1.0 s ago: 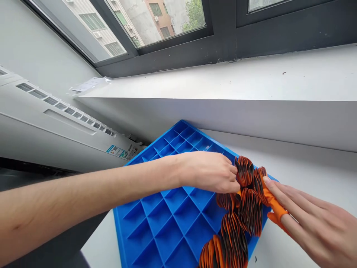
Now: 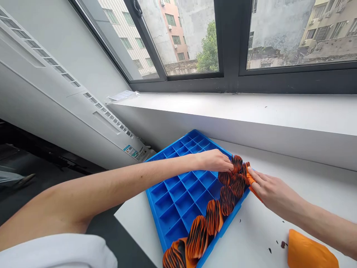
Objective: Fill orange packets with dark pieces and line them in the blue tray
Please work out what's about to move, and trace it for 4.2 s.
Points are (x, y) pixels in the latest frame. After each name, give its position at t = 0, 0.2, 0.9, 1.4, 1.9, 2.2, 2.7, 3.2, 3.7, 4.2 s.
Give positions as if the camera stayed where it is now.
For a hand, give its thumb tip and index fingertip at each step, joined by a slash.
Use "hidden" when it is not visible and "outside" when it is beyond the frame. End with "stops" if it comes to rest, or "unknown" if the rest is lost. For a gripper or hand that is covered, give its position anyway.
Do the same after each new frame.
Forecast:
blue compartment tray: (190, 190) (190, 190) (190, 190) (190, 190) (190, 190) (190, 190) (190, 190) (192, 182) (195, 175) (201, 174)
left hand: (231, 170)/(228, 172) (226, 170)/(229, 173) (220, 175)/(230, 174) (223, 174)/(230, 173) (233, 179)/(230, 175) (232, 180)/(232, 177) (217, 184)/(229, 173) (179, 244)/(188, 229) (222, 225)/(223, 220) (213, 220)/(213, 212)
right hand: (261, 188)/(253, 184) (260, 188)/(253, 185) (256, 187)/(247, 181) (252, 185)/(248, 182) (252, 185)/(245, 177) (254, 185)/(248, 180) (256, 186)/(248, 178) (255, 181)/(249, 172) outside outside

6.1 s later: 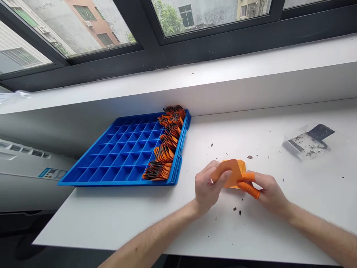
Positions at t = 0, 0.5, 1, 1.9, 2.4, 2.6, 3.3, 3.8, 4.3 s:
orange packet: (229, 173) (234, 178) (235, 177) (233, 175) (233, 173) (229, 174) (232, 172) (239, 171) (236, 169)
flat dark piece: (320, 132) (320, 132) (320, 132) (320, 132) (320, 132) (320, 132) (321, 135) (254, 172) (241, 180)
left hand: (231, 173)/(227, 181) (234, 179)/(233, 182) (235, 182)/(236, 178) (231, 178)/(230, 179) (228, 175)/(228, 177) (227, 174)/(228, 177) (232, 178)/(231, 179) stops
right hand: (241, 183)/(236, 185) (241, 182)/(238, 188) (241, 183)/(237, 187) (240, 180)/(236, 172) (268, 166)/(264, 155) (319, 129)/(316, 129) (294, 146)/(309, 149) (262, 185)/(272, 166) (239, 187)/(256, 178)

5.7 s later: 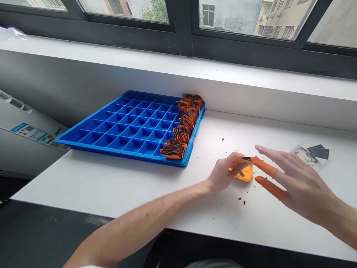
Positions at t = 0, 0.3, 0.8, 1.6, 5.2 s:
orange packet: (241, 162) (241, 164) (248, 165) (249, 183) (178, 104)
left hand: (247, 165)/(248, 161) (245, 166)/(250, 159) (246, 164)/(252, 162) (247, 175)/(248, 180) (173, 109)/(173, 104)
right hand: (263, 173)/(254, 162) (264, 177)/(251, 160) (263, 171)/(252, 157) (252, 170)/(252, 176) unknown

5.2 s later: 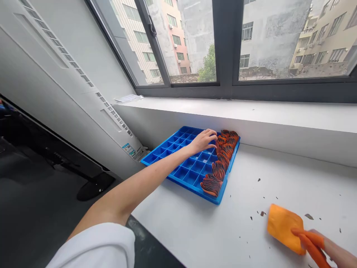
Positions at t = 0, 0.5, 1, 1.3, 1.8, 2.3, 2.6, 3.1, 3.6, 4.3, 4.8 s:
orange packet: (285, 226) (285, 226) (290, 226) (304, 216) (300, 212) (297, 218) (291, 209) (296, 216) (307, 224) (302, 231) (309, 228)
flat dark piece: outside outside outside outside outside outside outside outside outside (328, 240) (316, 219)
left hand: (216, 145)/(216, 140) (279, 240)/(293, 222) (293, 246)/(300, 216) (318, 227)/(311, 220) (312, 217)/(304, 213) (310, 225)/(305, 224) (301, 213)/(300, 215) (306, 220)/(309, 223) (311, 227)/(307, 230) (320, 240)/(315, 239) (314, 229)/(315, 230)

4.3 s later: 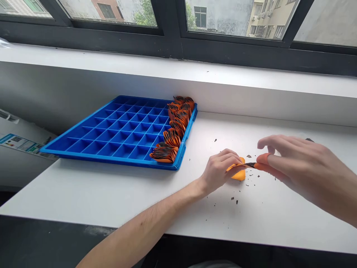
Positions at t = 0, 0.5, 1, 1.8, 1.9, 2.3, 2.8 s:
orange packet: (238, 166) (242, 162) (240, 162) (239, 165) (244, 163) (245, 172) (245, 178)
flat dark piece: (250, 165) (245, 154) (243, 156) hidden hidden hidden hidden
left hand: (246, 167)/(244, 168) (244, 161)/(244, 162) (243, 163)/(245, 163) (244, 166)/(247, 164) (243, 162)/(244, 161) (242, 159)/(243, 168) (247, 167)/(243, 173)
right hand: (266, 161)/(269, 170) (263, 161)/(253, 156) (259, 168)/(252, 167) (257, 173)/(243, 166) (260, 169)/(248, 156) (252, 157)/(252, 166) (251, 163)/(256, 176)

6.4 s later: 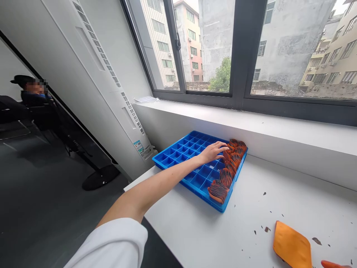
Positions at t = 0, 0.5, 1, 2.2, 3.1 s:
orange packet: (292, 246) (292, 246) (292, 246) (340, 249) (312, 255)
left hand: (225, 156)/(229, 148) (222, 157)/(226, 145) (275, 252)/(297, 241) outside/(352, 243) (337, 263)/(340, 267)

